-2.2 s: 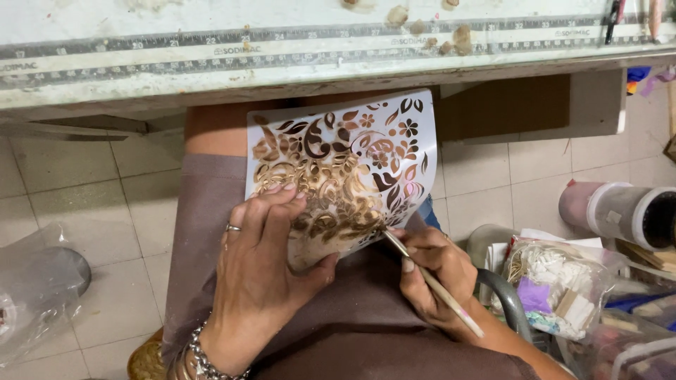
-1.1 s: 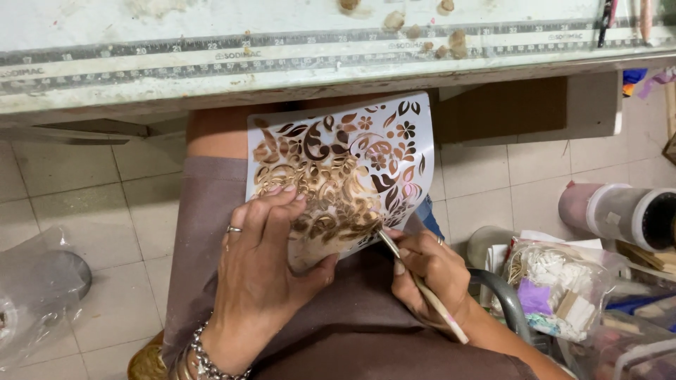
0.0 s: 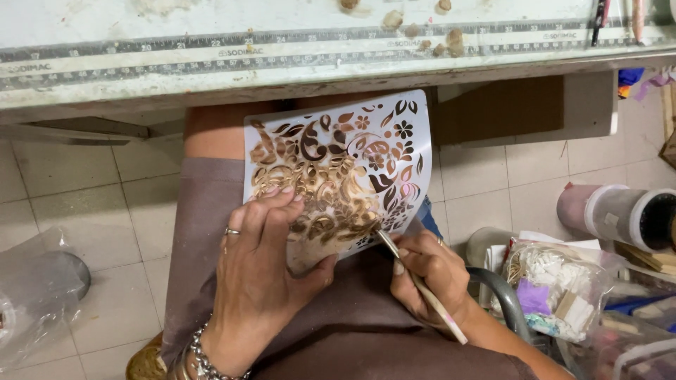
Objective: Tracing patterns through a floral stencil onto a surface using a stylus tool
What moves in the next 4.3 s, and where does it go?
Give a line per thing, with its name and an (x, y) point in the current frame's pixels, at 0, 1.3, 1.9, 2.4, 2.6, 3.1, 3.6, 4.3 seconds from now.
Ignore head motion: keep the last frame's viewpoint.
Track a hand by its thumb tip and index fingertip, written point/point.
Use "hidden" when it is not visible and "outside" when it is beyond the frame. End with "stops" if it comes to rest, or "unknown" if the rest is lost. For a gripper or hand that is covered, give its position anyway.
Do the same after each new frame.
wooden-handled stencil brush: (420, 285) (412, 298) (410, 310) (388, 303) (396, 301) (383, 300) (372, 304) (365, 305)
white floral stencil sheet: (335, 176) (332, 188) (331, 189) (329, 190) (329, 186) (317, 188) (313, 186) (309, 187)
left hand: (331, 259)/(300, 209) (324, 267)/(296, 213) (323, 267)/(296, 216) (321, 265)/(296, 214) (323, 267)/(294, 211) (317, 266)/(287, 215) (313, 268)/(286, 213) (309, 270)/(285, 211)
right hand: (394, 269)/(406, 262) (387, 279)/(400, 275) (381, 296)/(393, 287) (360, 282)/(375, 291) (366, 282)/(379, 276) (351, 280)/(361, 265) (341, 281)/(349, 271) (337, 282)/(341, 269)

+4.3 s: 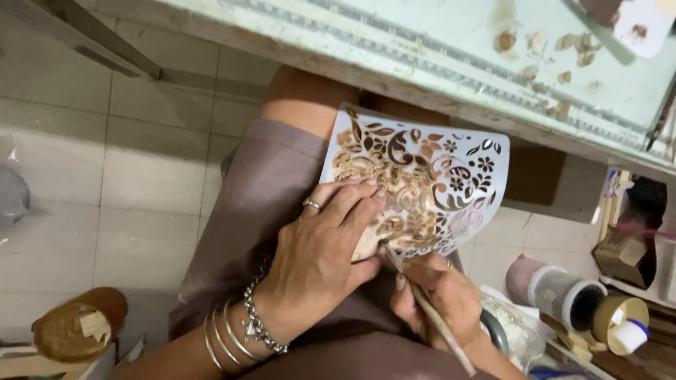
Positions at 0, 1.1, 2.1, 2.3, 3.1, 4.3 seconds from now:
wooden-handled stencil brush: (428, 308) (433, 242) (441, 237) (442, 236) (440, 241) outside
left hand: (375, 262)/(383, 199) (363, 275)/(302, 200) (357, 285)/(339, 224) (362, 285)/(320, 199) (370, 271)/(367, 190) (374, 233)/(363, 182)
right hand: (401, 280)/(409, 269) (395, 254)/(405, 237) (398, 259)/(419, 235) (397, 260)/(419, 234) (398, 263)/(411, 233) outside

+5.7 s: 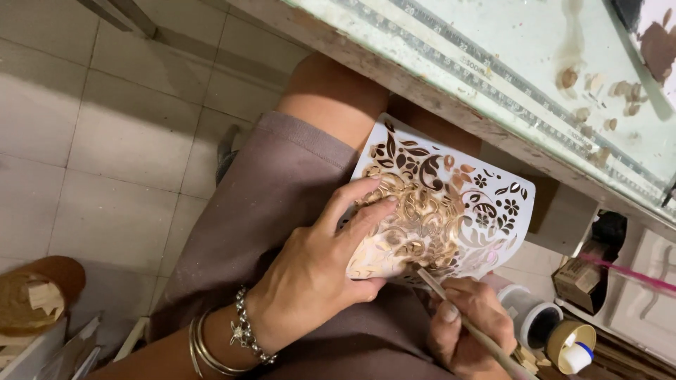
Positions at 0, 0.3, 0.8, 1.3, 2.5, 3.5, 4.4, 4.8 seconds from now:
wooden-handled stencil brush: (472, 326) (455, 323) (462, 329) (452, 327) (456, 317) (448, 324) (450, 290) (447, 285)
left hand: (379, 282)/(394, 207) (377, 284)/(396, 205) (382, 284)/(398, 204) (381, 285)/(399, 205) (368, 286)/(394, 208) (367, 288)/(392, 209) (371, 303)/(390, 212) (367, 296)/(390, 212)
right hand: (447, 310)/(459, 295) (433, 306)/(437, 297) (440, 313)/(451, 302) (425, 304)/(414, 296) (424, 285)/(418, 283) (421, 296)/(427, 290) (413, 277)/(417, 258) (408, 274)/(412, 255)

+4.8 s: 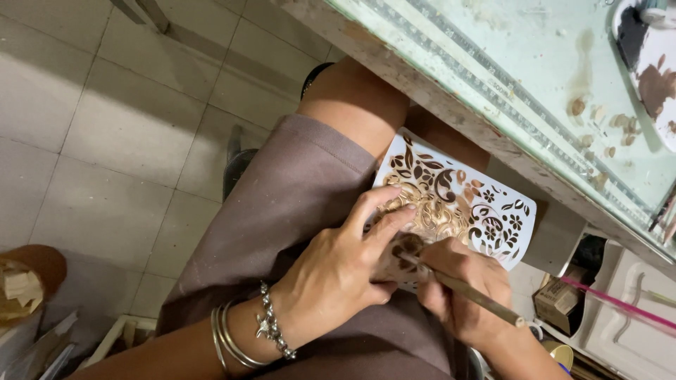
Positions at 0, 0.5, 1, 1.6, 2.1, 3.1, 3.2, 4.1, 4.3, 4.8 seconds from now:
wooden-handled stencil brush: (462, 288) (468, 283) (481, 285) (461, 300) (462, 306) (472, 295) (462, 293) (474, 305) (468, 306) outside
white floral stencil sheet: (448, 217) (447, 217) (447, 216) (445, 216) (447, 217) (447, 217) (447, 217) (447, 217) (452, 218) (440, 229)
left hand: (381, 296)/(412, 216) (385, 300)/(413, 215) (383, 300)/(412, 213) (379, 299)/(410, 214) (379, 297)/(411, 215) (382, 299)/(412, 214) (383, 300)/(411, 214) (381, 299)/(410, 215) (382, 298)/(418, 214) (399, 283)/(415, 214)
right hand: (425, 276)/(428, 258) (433, 269)/(440, 258) (439, 265)/(451, 265) (427, 275)/(436, 265) (432, 280)/(440, 272) (440, 280)/(442, 280) (429, 275)/(439, 257) (441, 276)/(446, 274) (435, 278)/(443, 276) outside

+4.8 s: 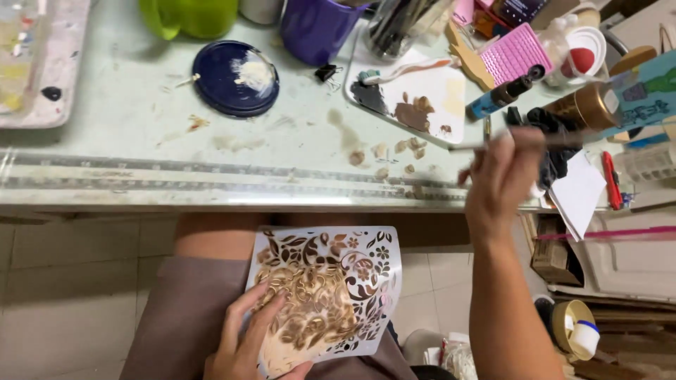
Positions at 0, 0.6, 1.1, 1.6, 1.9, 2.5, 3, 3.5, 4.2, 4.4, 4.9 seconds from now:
wooden-handled stencil brush: (518, 142) (470, 87) (476, 87) (405, 226) (348, 336) (331, 336) (351, 331) (331, 337) (337, 307) (325, 317) (300, 319)
white floral stencil sheet: (321, 296) (324, 292) (330, 287) (311, 288) (309, 291) (300, 296) (299, 294) (298, 294) (300, 294) stops
left hand: (309, 362)/(289, 297) (312, 354)/(287, 297) (309, 360)/(290, 296) (294, 371)/(269, 303) (288, 377)/(271, 303) outside/(266, 306) outside/(266, 309) outside/(263, 309) outside/(248, 292) outside/(246, 294) outside/(245, 291)
right hand: (505, 138)/(497, 144) (458, 84)/(455, 91) (464, 89)/(464, 88) (416, 196)/(417, 193) (309, 340)/(316, 341) (305, 334)/(304, 322) (325, 324)/(320, 308) (327, 356)/(333, 311) (311, 315)/(299, 309) (322, 335)/(308, 296) (278, 331)/(275, 317)

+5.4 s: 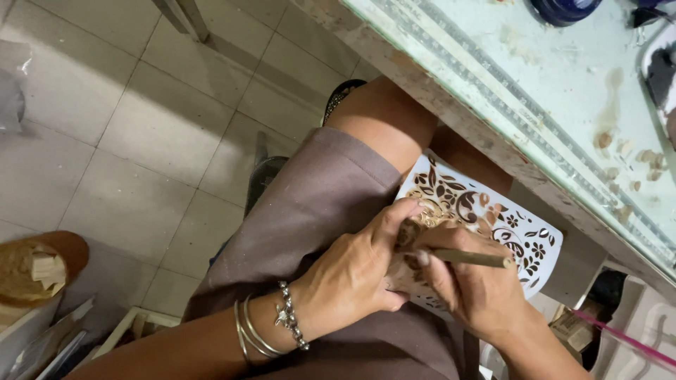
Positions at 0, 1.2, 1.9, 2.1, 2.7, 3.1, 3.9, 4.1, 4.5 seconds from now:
wooden-handled stencil brush: (454, 256) (458, 258) (444, 269) (436, 270) (449, 295) (443, 316) (444, 326) (428, 327) (429, 319)
left hand: (400, 300)/(417, 205) (399, 302)/(416, 207) (398, 304)/(417, 204) (399, 299)/(419, 203) (400, 296)/(416, 204) (409, 294)/(414, 205) (365, 263)/(412, 204) (378, 272)/(414, 206) (358, 269)/(417, 206)
right hand: (426, 258)/(425, 246) (429, 256)/(430, 258) (415, 266)/(418, 259) (410, 269)/(408, 255) (425, 288)/(423, 283) (424, 302)/(422, 298) (435, 321)/(428, 306) (409, 316)/(413, 295) (406, 313)/(406, 285)

